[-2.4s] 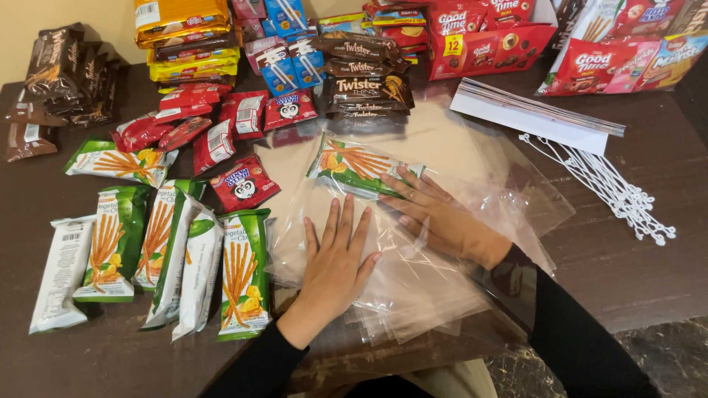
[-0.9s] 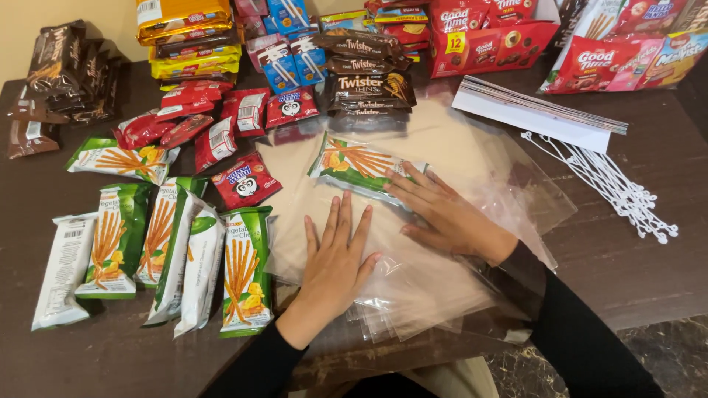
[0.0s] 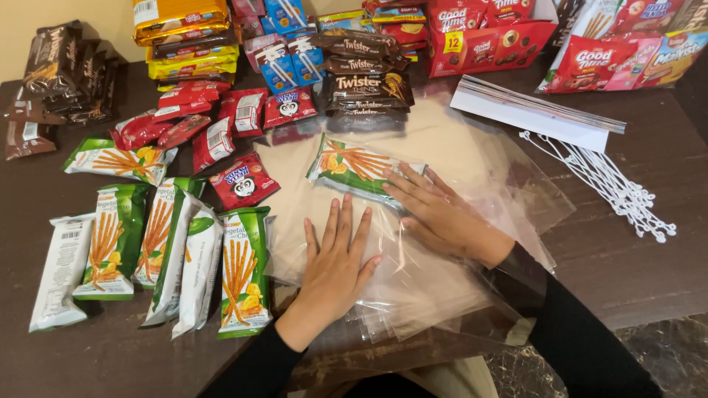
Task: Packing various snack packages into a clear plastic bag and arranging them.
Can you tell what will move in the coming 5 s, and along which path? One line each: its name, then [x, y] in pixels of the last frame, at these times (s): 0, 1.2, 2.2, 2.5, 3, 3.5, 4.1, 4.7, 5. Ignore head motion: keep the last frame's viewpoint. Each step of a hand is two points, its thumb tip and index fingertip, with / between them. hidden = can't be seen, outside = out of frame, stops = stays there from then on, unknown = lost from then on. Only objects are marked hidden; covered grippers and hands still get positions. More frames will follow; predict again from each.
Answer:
left hand: [378, 258]/[370, 210] [379, 258]/[370, 211] [375, 264]/[369, 215] [376, 265]/[370, 216] [376, 265]/[370, 217] [371, 274]/[366, 221] [385, 190]/[368, 154] [384, 195]/[366, 151] [385, 197]/[365, 153]
right hand: [400, 222]/[382, 188] [400, 223]/[379, 191] [396, 223]/[372, 195] [397, 223]/[376, 197] [396, 221]/[373, 193] [397, 219]/[375, 193] [399, 222]/[377, 197] [419, 227]/[395, 214] [414, 228]/[390, 208]

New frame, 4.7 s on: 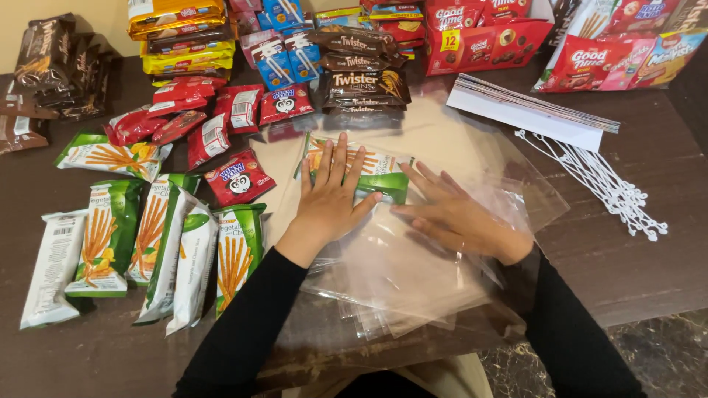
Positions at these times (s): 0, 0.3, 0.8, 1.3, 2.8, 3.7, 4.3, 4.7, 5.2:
green and white breadstick snack pack: [360, 170] [356, 171] [353, 165] [354, 169] [356, 166] [357, 165] [343, 165] stops
clear plastic bag: [412, 237] [410, 234] [412, 230] [415, 232] [414, 222] [412, 219] [412, 218] [407, 216] [392, 222]
left hand: [379, 193]/[362, 150] [380, 195]/[360, 151] [378, 195]/[363, 151] [380, 194]/[364, 148] [373, 189]/[351, 146] [347, 176]/[321, 136] [342, 175]/[313, 132] [303, 175]/[288, 145] [282, 170]/[274, 136]
right hand: [414, 226]/[390, 213] [408, 227]/[385, 207] [422, 226]/[398, 205] [478, 224]/[450, 192] [498, 145]/[496, 144] [503, 144]/[500, 144] [510, 139]/[502, 131] [499, 140]/[490, 132] [309, 68]/[303, 64]

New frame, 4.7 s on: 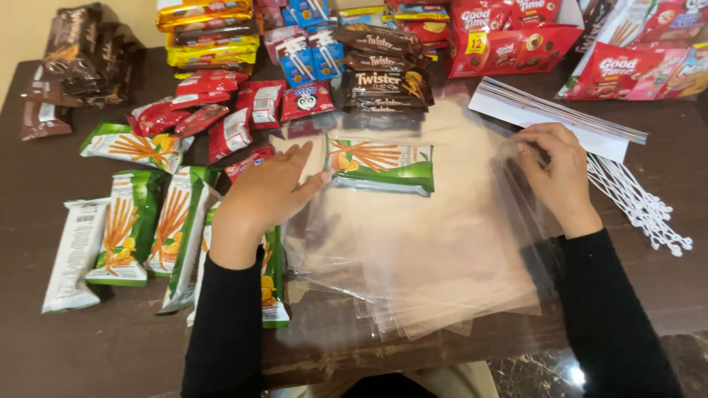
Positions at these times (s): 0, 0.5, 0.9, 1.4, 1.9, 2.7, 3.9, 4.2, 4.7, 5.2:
orange Nabati wafer pack: [205, 6] [205, 6] [205, 6] outside [240, 16] [407, 117] [404, 99] [399, 99] [406, 105] [392, 93]
left hand: [326, 174]/[310, 143] [307, 168]/[299, 133] [296, 158]/[286, 124] [296, 156]/[285, 123] [280, 127]/[259, 106] [400, 120]/[388, 120] [321, 54]/[324, 80] [320, 55]/[319, 85] [318, 56]/[324, 81] [313, 51]/[316, 63]
right hand: [523, 146]/[515, 138] [336, 67]/[330, 62] [260, 19]/outside [246, 2]/outside outside [453, 88]/[450, 56] [483, 44]/[474, 68] [477, 46]/[463, 68] [488, 50]/[480, 69] [476, 50]/[471, 59]

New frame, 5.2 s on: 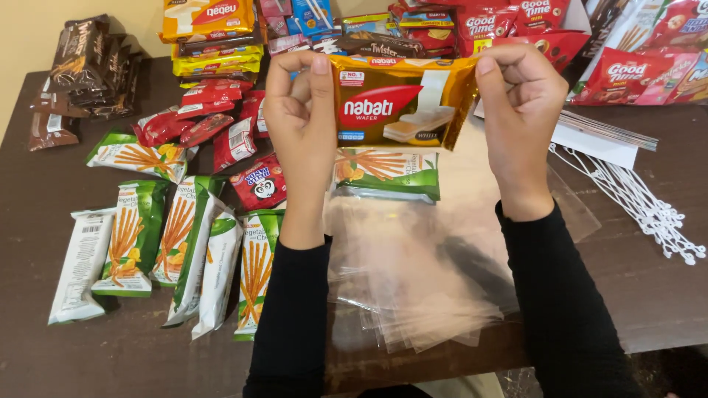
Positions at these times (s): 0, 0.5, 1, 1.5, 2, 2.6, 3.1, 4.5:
orange Nabati wafer pack: [399, 102] [398, 113] [411, 85] [410, 76] [424, 75] [428, 88] [552, 111] [642, 171]
left hand: [321, 62]/[323, 73] [309, 61]/[310, 71] [299, 60]/[314, 75] [313, 63]/[320, 93] [327, 67]/[334, 90] [335, 74]/[346, 96] [439, 164]/[436, 146] [507, 217]/[512, 201]
right hand: [485, 57]/[479, 67] [483, 62]/[482, 77] [501, 61]/[497, 95] [500, 56]/[494, 94] [513, 50]/[509, 79] [485, 78]/[491, 34] [602, 112]/[606, 91] [701, 170]/[699, 135]

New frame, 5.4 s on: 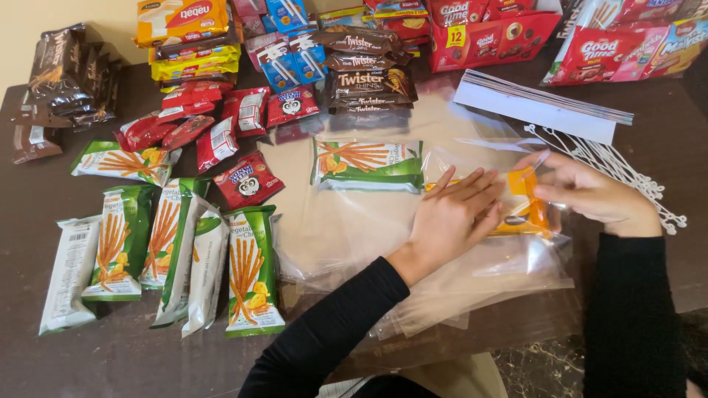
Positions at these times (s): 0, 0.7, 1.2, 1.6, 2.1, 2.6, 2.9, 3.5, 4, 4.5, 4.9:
orange Nabati wafer pack: [496, 203] [428, 217] [413, 221] [402, 223] [389, 222] [383, 222] [382, 222] [373, 217] [362, 215] [357, 214] [356, 215]
left hand: [497, 205]/[504, 186] [532, 256]/[533, 195] [489, 298]/[505, 291] [497, 301]/[495, 301] [498, 301]/[500, 302] [499, 303]/[499, 303] [495, 305]/[502, 303] [495, 307]/[501, 307] [494, 304]/[499, 306] stops
right hand: [533, 191]/[512, 172] [478, 200]/[467, 175] [458, 215]/[453, 211] [449, 220]/[444, 212] [441, 224]/[418, 194] [433, 228]/[409, 198] [438, 223]/[410, 202] [428, 235]/[402, 216] [420, 223]/[390, 210] [414, 219]/[385, 209] [416, 219]/[395, 215]

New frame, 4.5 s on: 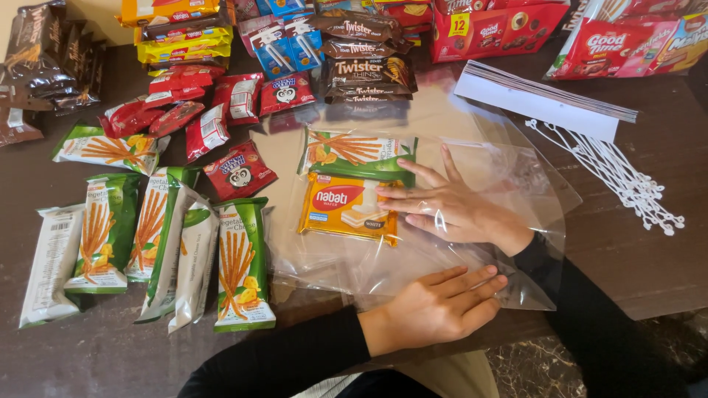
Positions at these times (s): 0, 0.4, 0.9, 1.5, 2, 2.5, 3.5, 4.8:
left hand: [490, 303]/[490, 305] [491, 306]/[489, 308] [489, 307]/[490, 307] [490, 310]/[487, 311] [369, 234]/[369, 233] [305, 228]/[289, 198] [308, 242]/[293, 197] [311, 244]/[303, 241]
right hand: [408, 214]/[379, 203] [411, 214]/[389, 209] [410, 217]/[384, 211] [408, 222]/[382, 212] [412, 222]/[390, 213] [410, 221]/[400, 224] [409, 235]/[386, 236] [407, 233]/[388, 226]

